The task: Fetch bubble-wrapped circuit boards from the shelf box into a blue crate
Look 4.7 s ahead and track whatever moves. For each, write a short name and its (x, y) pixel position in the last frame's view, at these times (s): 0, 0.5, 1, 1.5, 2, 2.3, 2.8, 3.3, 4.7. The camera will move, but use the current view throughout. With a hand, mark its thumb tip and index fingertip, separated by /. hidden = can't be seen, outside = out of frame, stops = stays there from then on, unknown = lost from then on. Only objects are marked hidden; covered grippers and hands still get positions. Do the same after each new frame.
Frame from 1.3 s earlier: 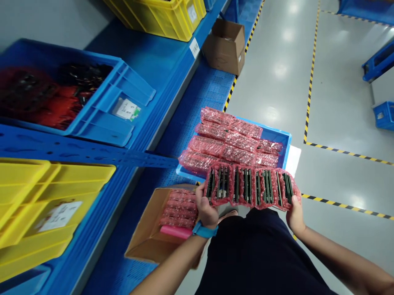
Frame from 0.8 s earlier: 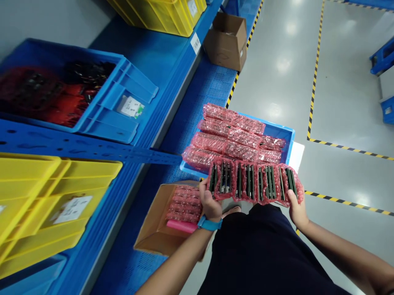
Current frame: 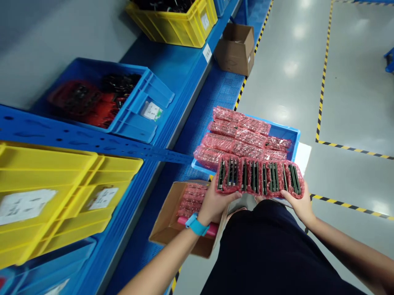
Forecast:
bunch of pink bubble-wrapped circuit boards: (259, 178) (259, 176) (255, 174) (253, 172) (250, 172) (249, 171) (248, 173) (247, 174) (247, 167)
left hand: (241, 193)/(227, 168) (241, 186)/(226, 168) (235, 183)/(220, 164) (231, 182)/(218, 164) (232, 180)/(219, 164) (232, 179)/(219, 163) (232, 182)/(219, 167) (233, 183)/(221, 170) (230, 179)/(220, 168)
right hand: (282, 190)/(293, 178) (280, 195)/(293, 176) (277, 189)/(291, 173) (277, 187)/(290, 173) (276, 186)/(290, 172) (276, 186)/(289, 172) (274, 189)/(288, 172) (285, 185)/(288, 173) (269, 183)/(290, 161)

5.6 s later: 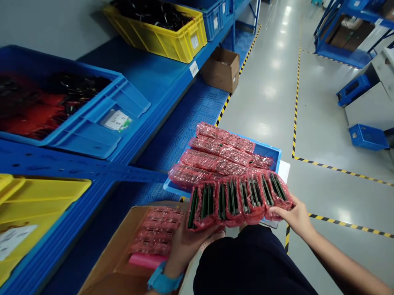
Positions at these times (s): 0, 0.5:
bunch of pink bubble-wrapped circuit boards: (239, 199) (279, 191)
right hand: (272, 208)/(276, 189) (278, 163)/(286, 161)

